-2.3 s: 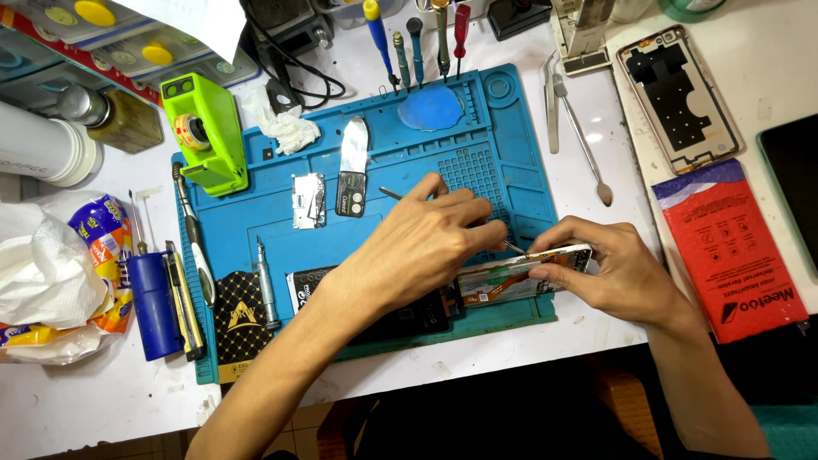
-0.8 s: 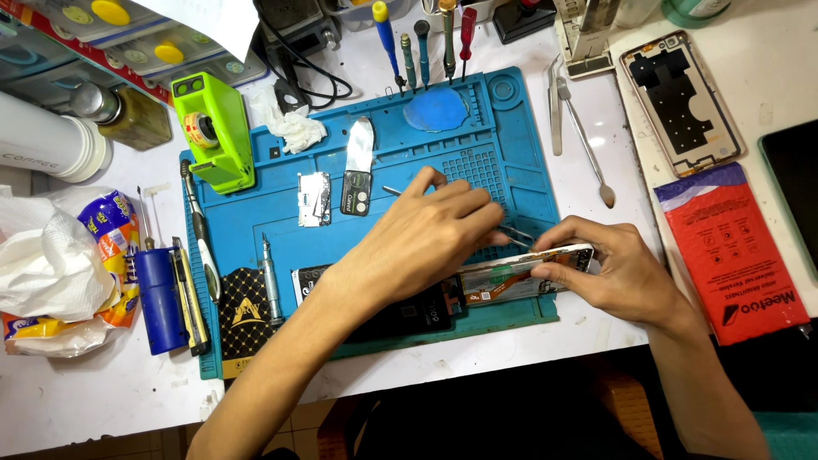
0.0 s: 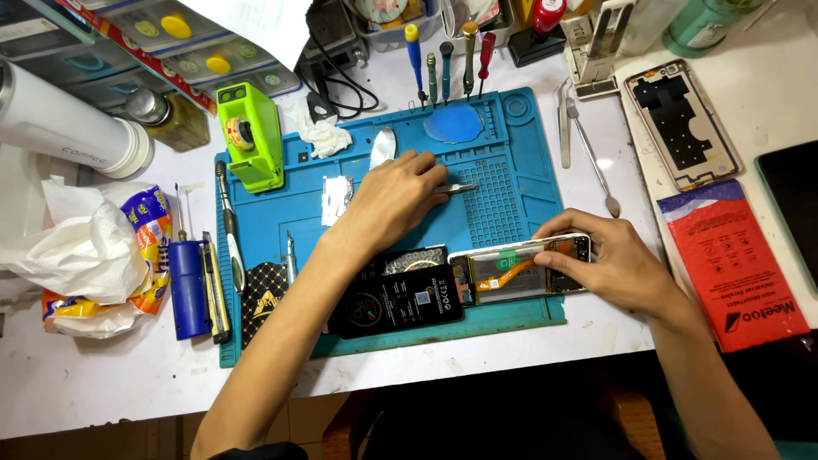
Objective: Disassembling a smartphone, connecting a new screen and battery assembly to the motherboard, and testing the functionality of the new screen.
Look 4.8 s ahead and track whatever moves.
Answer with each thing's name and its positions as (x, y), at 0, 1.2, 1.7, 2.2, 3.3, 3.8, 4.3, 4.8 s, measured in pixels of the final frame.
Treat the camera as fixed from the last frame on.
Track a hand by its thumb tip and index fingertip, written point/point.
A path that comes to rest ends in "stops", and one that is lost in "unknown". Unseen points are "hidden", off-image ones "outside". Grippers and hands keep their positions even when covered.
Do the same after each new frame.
metal tweezers: (441, 189) (419, 194) stops
black replacement screen with gold print: (396, 302) (386, 307) (379, 301) (378, 304) (385, 302) stops
left hand: (444, 197)/(435, 185) (368, 339)/(350, 280) (364, 330)/(346, 275) stops
right hand: (537, 259)/(534, 241) (538, 303)/(521, 229) (538, 303)/(523, 229) (533, 304)/(524, 233) (541, 302)/(540, 237) (542, 297)/(534, 237) (539, 297)/(515, 245) (538, 298)/(499, 248)

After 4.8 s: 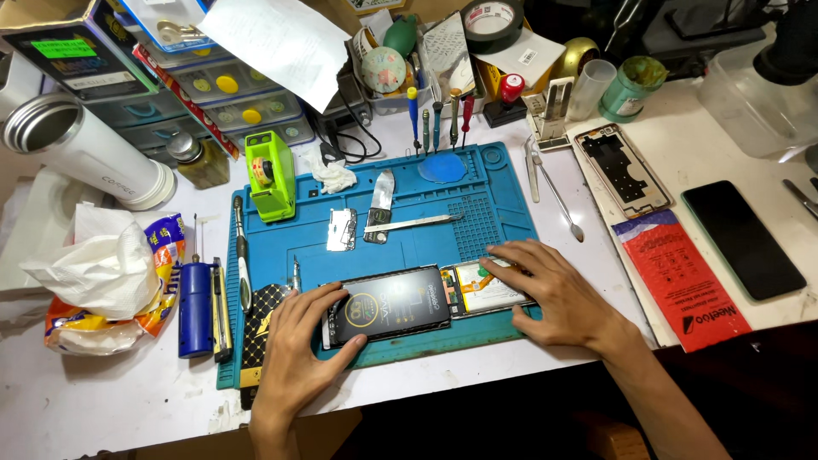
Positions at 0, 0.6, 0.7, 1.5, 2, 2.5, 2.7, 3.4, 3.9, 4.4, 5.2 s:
left hand: (363, 338)/(346, 291) (361, 339)/(346, 294) (360, 339)/(346, 294) (358, 343)/(344, 295) (351, 337)/(339, 297) (345, 332)/(334, 297) (344, 330)/(333, 295) (355, 340)/(337, 292) stops
right hand: (517, 309)/(481, 261) (513, 311)/(472, 273) (514, 311)/(472, 275) (536, 318)/(529, 266) (534, 318)/(527, 273) (535, 315)/(525, 272) (538, 312)/(527, 268) (539, 312)/(527, 266) (539, 312)/(527, 268) (539, 314)/(528, 267) (497, 319)/(476, 260)

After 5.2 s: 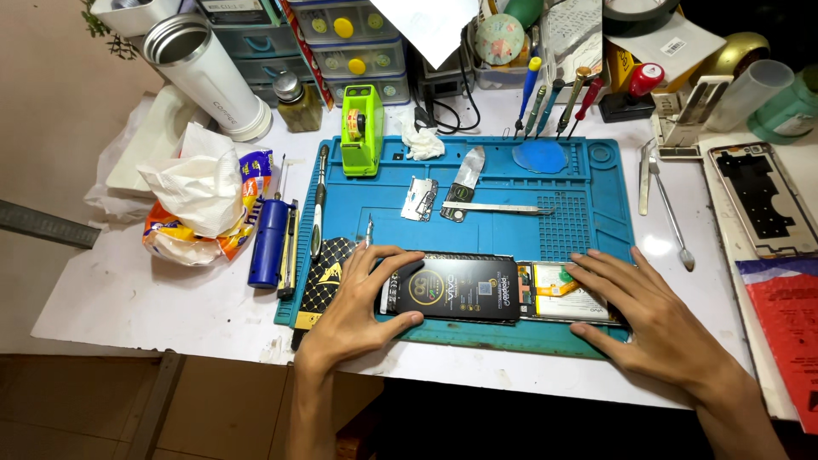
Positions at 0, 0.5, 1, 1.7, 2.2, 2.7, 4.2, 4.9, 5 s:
silver precision screwdriver: (369, 230) (369, 230) (369, 230) (358, 240) (376, 227) (386, 236) stops
black and gold patterned card: (323, 282) (323, 282) (323, 282) (323, 282) (328, 290) (333, 297) (338, 274) stops
left hand: (422, 315)/(422, 256) (420, 311)/(421, 256) (407, 293)/(402, 247) (365, 262)/(361, 238) (375, 243)/(371, 224) (357, 349)/(310, 319) (418, 322)/(401, 293) stops
right hand: (575, 333)/(566, 264) (581, 333)/(575, 270) (592, 328)/(593, 261) (596, 332)/(597, 257) (592, 329)/(595, 257) (595, 330)/(596, 260) (615, 335)/(629, 271) (617, 332)/(615, 277) (616, 331)/(617, 276)

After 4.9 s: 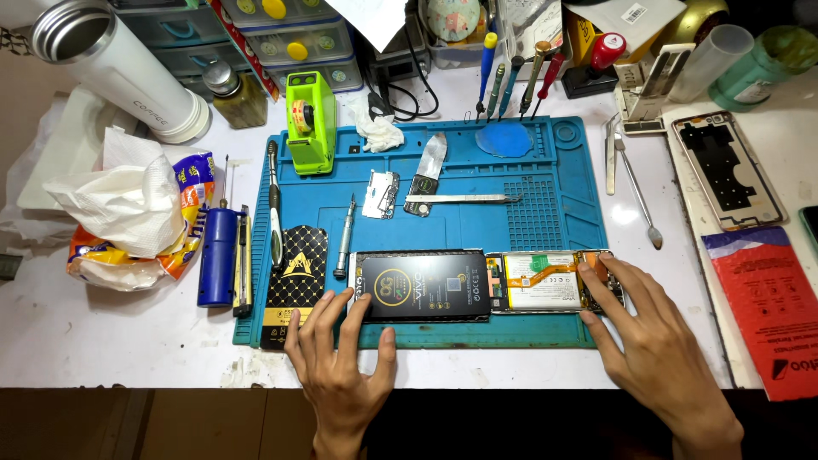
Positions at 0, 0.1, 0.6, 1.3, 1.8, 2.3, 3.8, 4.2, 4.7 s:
right hand: (588, 318)/(584, 263) (588, 317)/(585, 262) (583, 317)/(582, 262) (579, 340)/(589, 284) (594, 338)/(595, 301) (589, 334)/(589, 293) (580, 342)/(585, 292) (561, 317)/(582, 250) (544, 321)/(578, 249)

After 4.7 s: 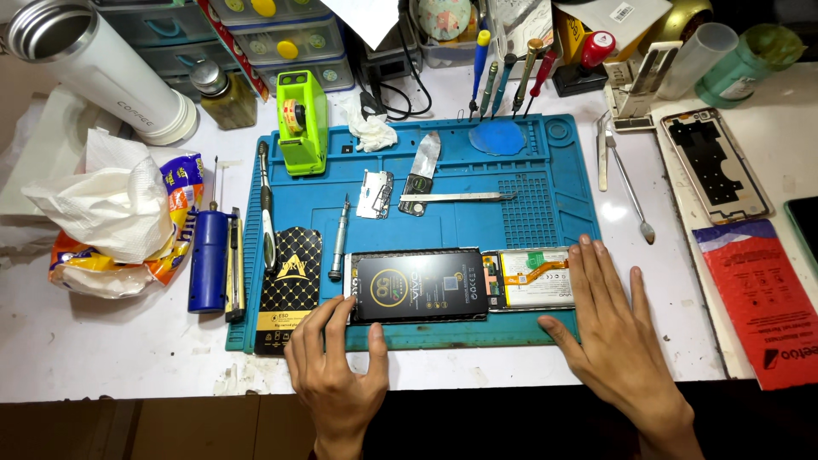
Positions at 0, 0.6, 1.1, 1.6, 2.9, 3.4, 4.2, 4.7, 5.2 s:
right hand: (540, 321)/(572, 248) (541, 321)/(571, 248) (544, 317)/(573, 247) (532, 323)/(545, 257) (542, 318)/(578, 247) (543, 319)/(579, 247) (536, 309)/(568, 236) (514, 312)/(533, 247) (493, 322)/(511, 254)

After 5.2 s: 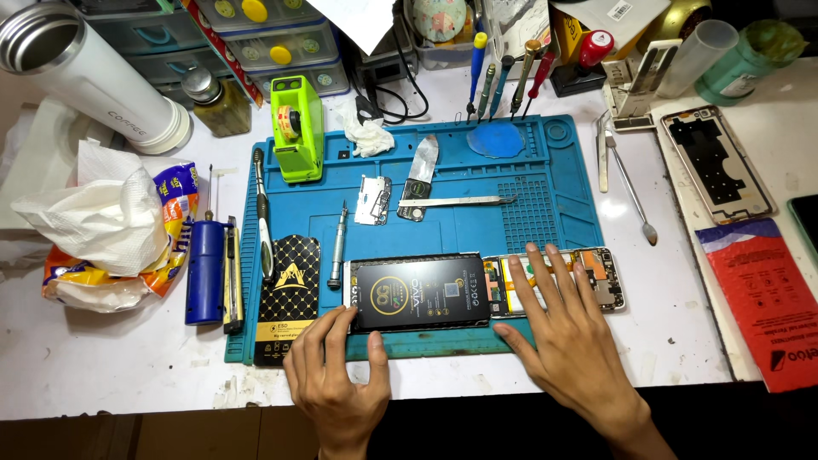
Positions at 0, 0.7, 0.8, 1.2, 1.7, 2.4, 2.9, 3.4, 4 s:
right hand: (494, 328)/(511, 259) (546, 310)/(581, 241) (545, 311)/(582, 242) (544, 311)/(582, 241) (561, 326)/(585, 255) (573, 344)/(584, 285) (584, 341)/(581, 315) (551, 338)/(551, 311) (515, 360)/(523, 314)

